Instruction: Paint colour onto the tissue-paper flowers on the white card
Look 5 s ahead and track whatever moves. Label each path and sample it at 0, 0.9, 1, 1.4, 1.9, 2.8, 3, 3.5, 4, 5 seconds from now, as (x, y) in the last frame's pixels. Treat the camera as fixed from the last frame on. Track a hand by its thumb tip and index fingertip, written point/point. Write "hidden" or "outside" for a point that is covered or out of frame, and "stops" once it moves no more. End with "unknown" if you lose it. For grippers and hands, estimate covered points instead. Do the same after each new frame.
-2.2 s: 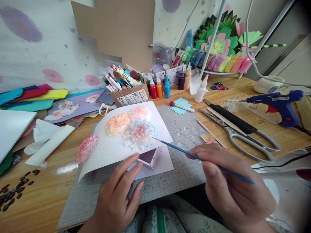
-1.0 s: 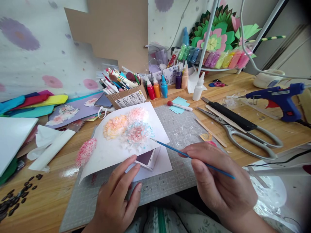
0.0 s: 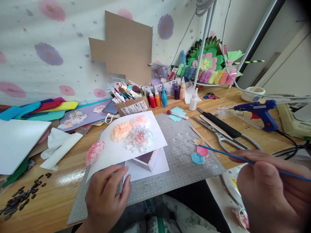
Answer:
thin blue paintbrush: (250, 162) (235, 163) (230, 165) (245, 164) (209, 174) (167, 167) (164, 167) (170, 165) (171, 165) (174, 163)
white card with tissue-paper flowers: (126, 141) (126, 142) (125, 144) (122, 147) (123, 148) (120, 147) (119, 148) (120, 147) stops
left hand: (124, 170)/(128, 167) (114, 168)/(118, 168) (115, 168)/(117, 170) (121, 175)/(126, 173) (127, 177)/(127, 171) (128, 180)/(129, 171) stops
right hand: (234, 167)/(232, 154) (239, 161)/(235, 163) (236, 162)/(233, 163) (243, 163)/(245, 162) (214, 176)/(215, 172) (169, 165)/(163, 161) (166, 166)/(161, 165) (174, 167)/(168, 160) unknown

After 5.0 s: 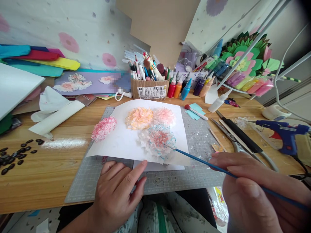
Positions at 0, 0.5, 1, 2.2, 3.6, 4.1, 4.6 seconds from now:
thin blue paintbrush: (236, 177) (231, 177) (226, 176) (304, 203) (271, 198) (247, 192) (243, 193)

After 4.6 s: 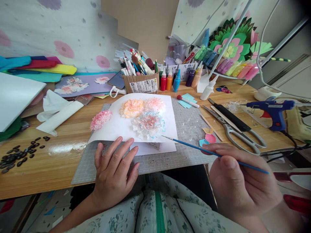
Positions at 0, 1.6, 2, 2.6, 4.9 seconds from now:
thin blue paintbrush: (215, 154) hidden (209, 150) (210, 152) hidden

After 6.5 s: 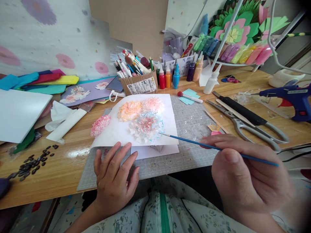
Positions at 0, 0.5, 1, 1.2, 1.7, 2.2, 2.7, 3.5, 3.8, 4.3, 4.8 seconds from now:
thin blue paintbrush: (218, 149) (213, 146) (214, 146) (215, 147) (201, 143) (294, 141) (240, 137) (239, 132) (239, 131) (234, 126) (225, 116)
white card with tissue-paper flowers: (134, 122) (133, 122) (132, 123) (131, 123) (127, 124) (126, 122) (119, 123) (115, 126) (117, 124) (112, 124) (121, 124)
left hand: (135, 165)/(137, 157) (134, 164)/(136, 156) (134, 165)/(136, 157) (134, 164)/(136, 157) (135, 165)/(136, 156) (136, 163)/(136, 154) (140, 161)/(138, 152) (138, 162)/(136, 148) (138, 162)/(137, 150) (134, 164)/(136, 149) (135, 188)/(146, 181)

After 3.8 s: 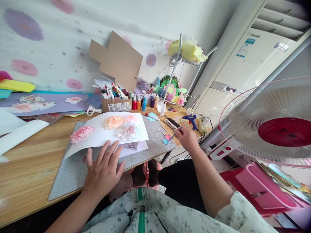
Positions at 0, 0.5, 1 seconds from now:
thin blue paintbrush: (175, 133) (171, 128) (165, 122)
left hand: (121, 159)/(123, 147) (119, 160)/(123, 146) (124, 169)/(133, 161)

